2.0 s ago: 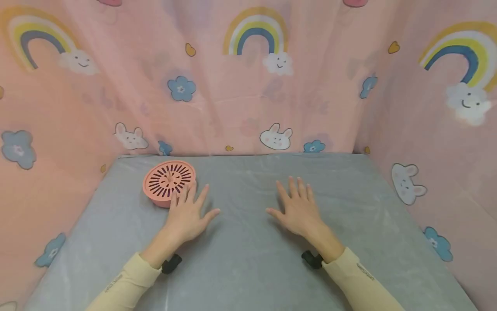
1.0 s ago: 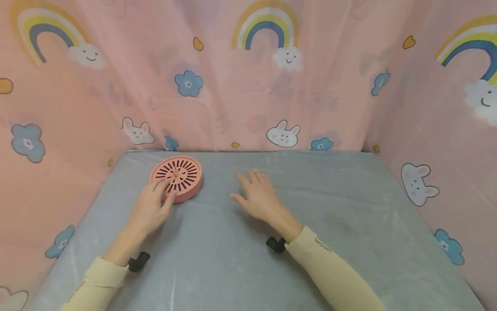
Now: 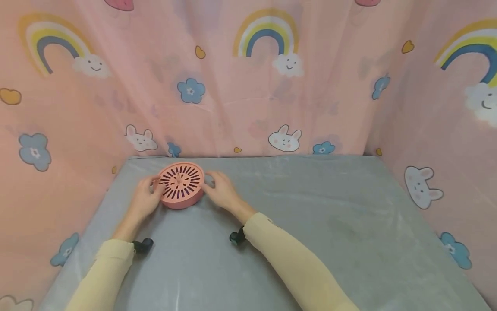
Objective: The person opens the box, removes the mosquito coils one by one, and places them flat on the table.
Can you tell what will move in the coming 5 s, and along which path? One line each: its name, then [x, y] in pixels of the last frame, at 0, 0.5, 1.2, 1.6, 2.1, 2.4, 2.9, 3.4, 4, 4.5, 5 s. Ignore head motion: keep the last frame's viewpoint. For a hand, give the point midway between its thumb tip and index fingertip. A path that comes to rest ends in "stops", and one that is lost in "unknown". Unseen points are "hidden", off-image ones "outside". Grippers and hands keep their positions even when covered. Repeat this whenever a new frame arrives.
round pink box base: [182, 189] [182, 189] [187, 189] [199, 187] [220, 187] [233, 187] [254, 186] [263, 189] stops
pink slotted lid: [181, 181] [181, 181] [186, 181] [198, 180] [219, 179] [233, 179] [253, 179] [262, 182] stops
left hand: [170, 180] [171, 179] [177, 179] [189, 178] [209, 178] [222, 177] [243, 177] [251, 180] stops
right hand: [211, 177] [206, 179] [211, 180] [224, 180] [245, 180] [258, 179] [280, 179] [287, 183] [294, 180] [279, 174] [267, 175]

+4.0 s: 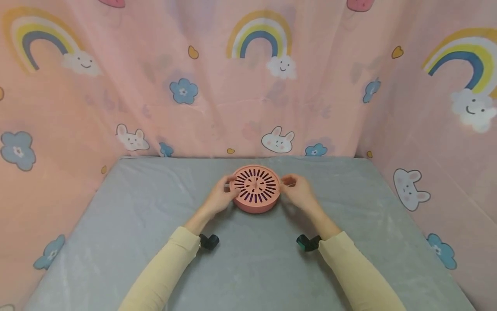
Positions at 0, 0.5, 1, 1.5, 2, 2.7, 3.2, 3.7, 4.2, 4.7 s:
pink slotted lid: [256, 186] [256, 186] [254, 185] [255, 185] [269, 182] [291, 173] [297, 169] [294, 175] stops
right hand: [287, 181] [271, 175] [260, 176] [259, 176] [273, 172] [297, 164] [302, 160] [300, 166] [298, 167] [301, 163]

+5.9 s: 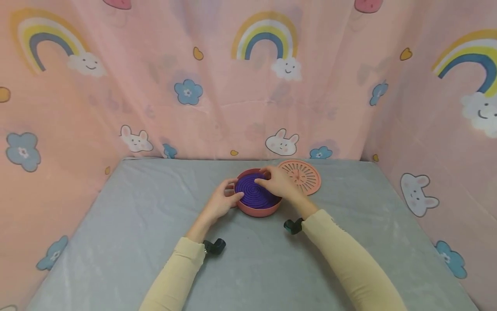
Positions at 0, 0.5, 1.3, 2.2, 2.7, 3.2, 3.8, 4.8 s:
purple mosquito coil: [257, 190] [256, 191] [258, 190] [268, 182] [292, 180] [323, 181] [342, 189] [341, 191]
right hand: [265, 175] [261, 178] [268, 176] [283, 167] [308, 167] [341, 169] [359, 178] [359, 178]

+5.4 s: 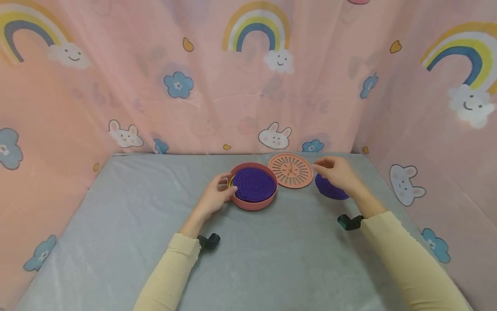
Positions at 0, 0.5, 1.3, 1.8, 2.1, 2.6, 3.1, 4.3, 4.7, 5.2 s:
purple mosquito coil: [254, 184] [254, 184] [254, 184] [252, 184] [253, 185] [253, 185] [254, 185] [284, 180] [306, 184] [342, 191]
right hand: [319, 164] [290, 165] [259, 169] [251, 173] [251, 175] [253, 175] [260, 173] [298, 168] [322, 172] [360, 181]

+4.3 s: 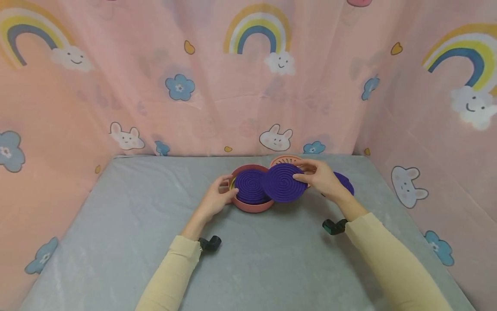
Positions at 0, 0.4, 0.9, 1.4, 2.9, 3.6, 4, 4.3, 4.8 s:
purple mosquito coil: [284, 182] [307, 185] [344, 193] [369, 205] [374, 212] stops
right hand: [299, 170] [323, 174] [362, 182] [389, 196] [360, 183] [309, 175] [288, 173] [276, 173] [261, 174]

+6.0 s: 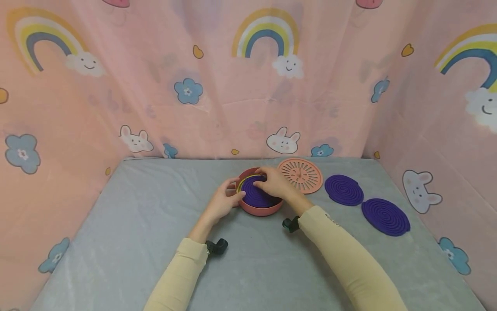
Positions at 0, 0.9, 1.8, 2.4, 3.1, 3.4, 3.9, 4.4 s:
purple mosquito coil: [261, 190] [261, 191] [263, 191] [263, 190] [280, 186] [296, 188] [319, 199] [329, 213]
right hand: [261, 177] [262, 178] [265, 178] [273, 179] [295, 172] [311, 175] [334, 188] [344, 202]

